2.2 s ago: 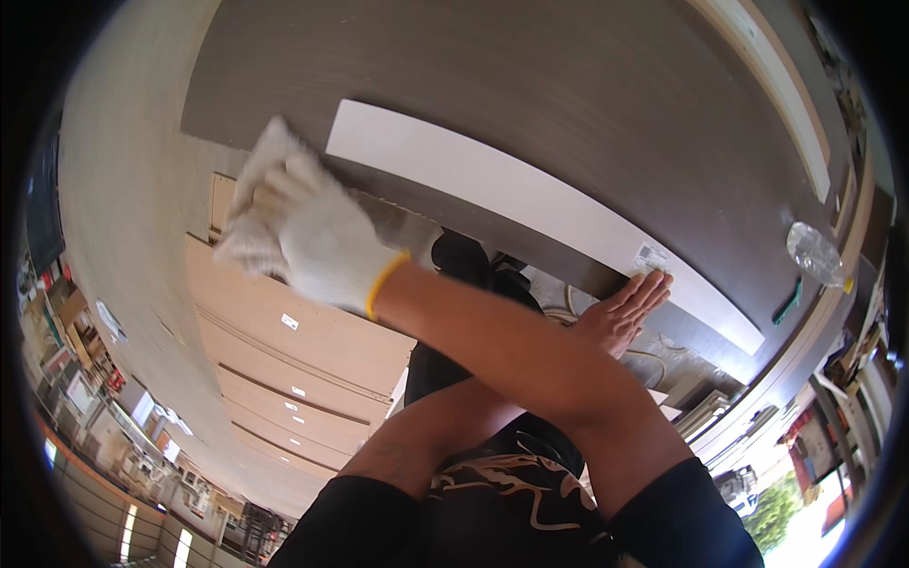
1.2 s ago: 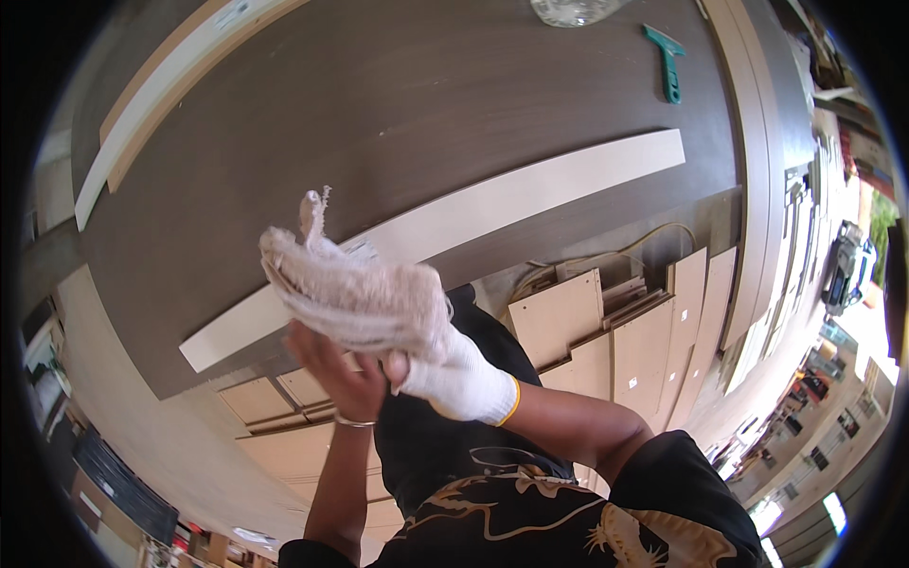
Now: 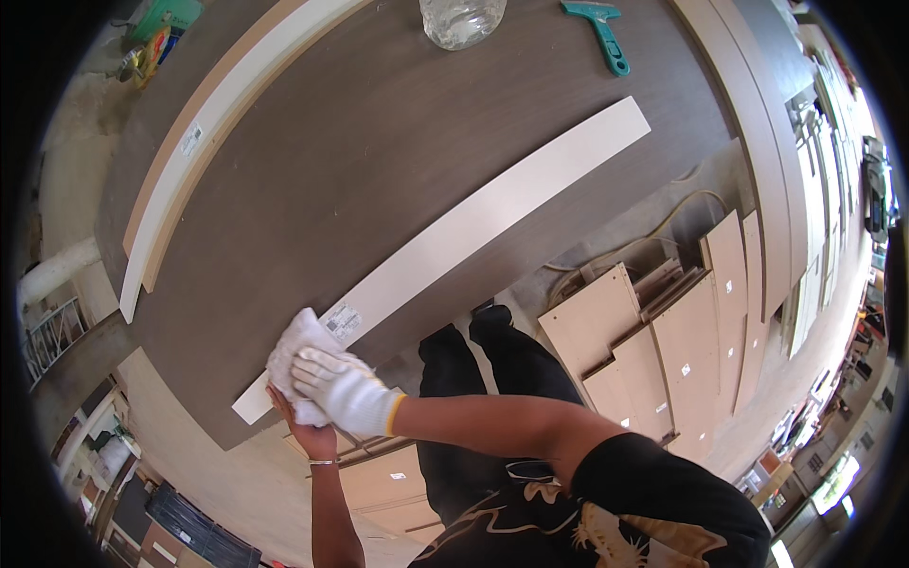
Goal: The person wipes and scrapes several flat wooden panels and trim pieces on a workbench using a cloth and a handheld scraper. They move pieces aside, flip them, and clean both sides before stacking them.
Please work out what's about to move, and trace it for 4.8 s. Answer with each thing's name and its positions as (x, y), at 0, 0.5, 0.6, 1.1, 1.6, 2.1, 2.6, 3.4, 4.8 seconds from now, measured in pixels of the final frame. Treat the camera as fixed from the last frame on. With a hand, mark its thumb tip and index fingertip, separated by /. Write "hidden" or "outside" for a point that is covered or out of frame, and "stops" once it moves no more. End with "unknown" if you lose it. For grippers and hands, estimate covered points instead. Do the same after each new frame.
folded beige cloth: (301, 361) (397, 394) (453, 357) (486, 117) (492, 122) stops
left hand: (312, 400)/(278, 382) (311, 414)/(282, 380) (310, 410)/(282, 377) (347, 322)/(331, 293) (362, 319)/(341, 292) (355, 323)/(334, 298) (348, 334)/(325, 311) (339, 332)/(316, 314) (340, 337)/(312, 317)
right hand: (317, 394)/(299, 373) (432, 419)/(419, 404) (495, 365)/(486, 348) (484, 186)/(478, 157) (368, 216)/(374, 219) (633, 178)/(626, 166) (699, 185)/(694, 178) (685, 190)/(678, 194) (687, 159)/(699, 174)

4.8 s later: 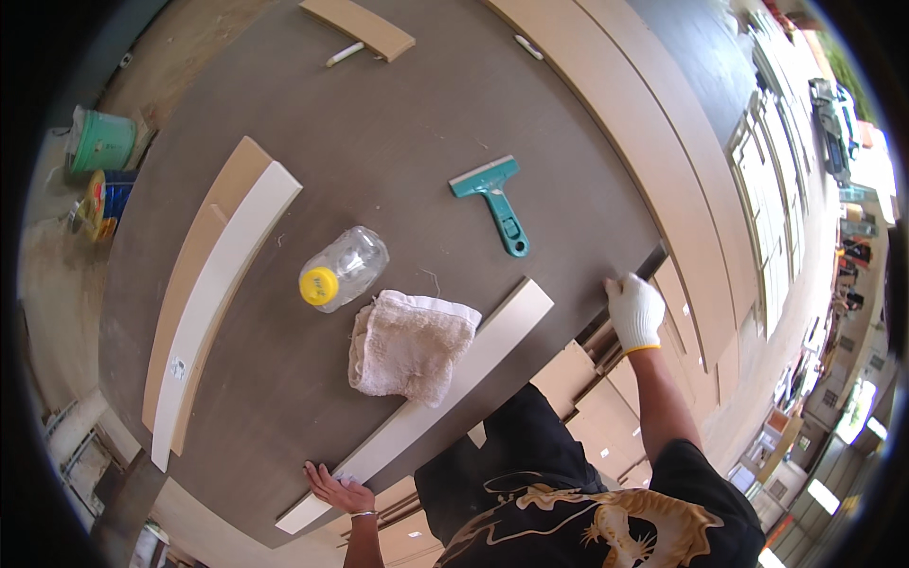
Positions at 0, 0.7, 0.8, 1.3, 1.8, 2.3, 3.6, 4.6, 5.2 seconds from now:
small white touch-up marker: (528, 47) (528, 47) (514, 35) (372, 282) (297, 505) (273, 529) (264, 527) (267, 519) (266, 518)
left hand: (344, 477)/(319, 464) (350, 477)/(327, 464) (350, 477)/(328, 463) (367, 460)/(339, 449) (358, 463)/(331, 458) (311, 487)/(295, 480) (311, 491)/(296, 481) (305, 496)/(286, 486) (306, 494)/(295, 484)
right hand: (607, 275)/(620, 283) (531, 45)/(531, 28) (528, 37)/(528, 23) (537, 41)/(546, 50) (317, 474)/(306, 465) (272, 505)/(272, 499) (266, 509)/(266, 502) (272, 506)/(273, 503) (272, 506)/(274, 502)

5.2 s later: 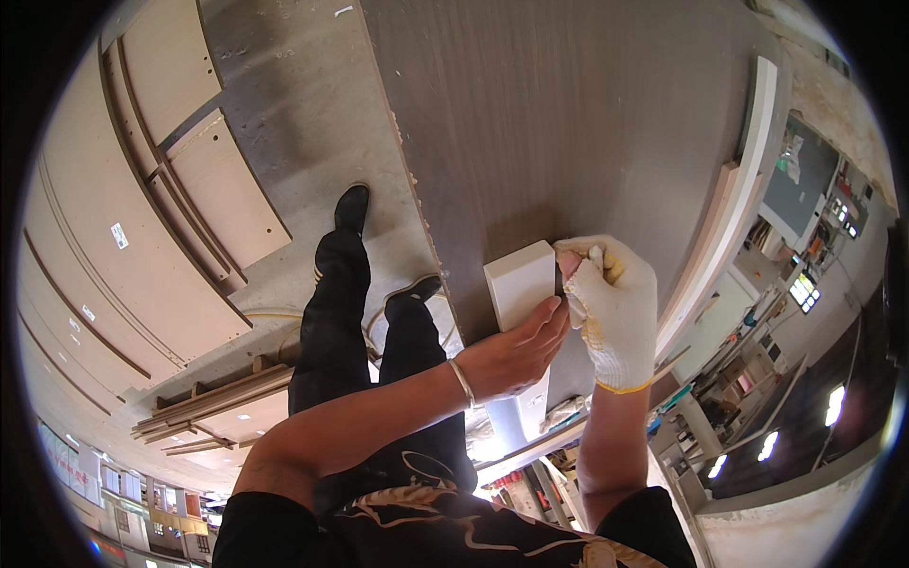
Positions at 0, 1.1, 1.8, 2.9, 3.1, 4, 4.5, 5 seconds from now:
folded beige cloth: (565, 414) (565, 414) (565, 414) (556, 392) (553, 392) (572, 434) (572, 436) (556, 421)
small white touch-up marker: (592, 257) (562, 245) (606, 332) (647, 356) stops
left hand: (543, 353)/(550, 323) (522, 347)/(537, 320) (499, 310)/(536, 279) (498, 293)/(558, 282) (478, 373)/(521, 363) (509, 457)/(543, 450) (549, 447)/(577, 401) (521, 443)/(546, 397)
right hand: (563, 249)/(557, 247) (542, 243)/(539, 236) (607, 336)/(612, 321) (542, 397)/(547, 393) (545, 400)/(548, 395) (570, 445)/(576, 405) (540, 471)/(568, 440) (497, 452)/(538, 411)

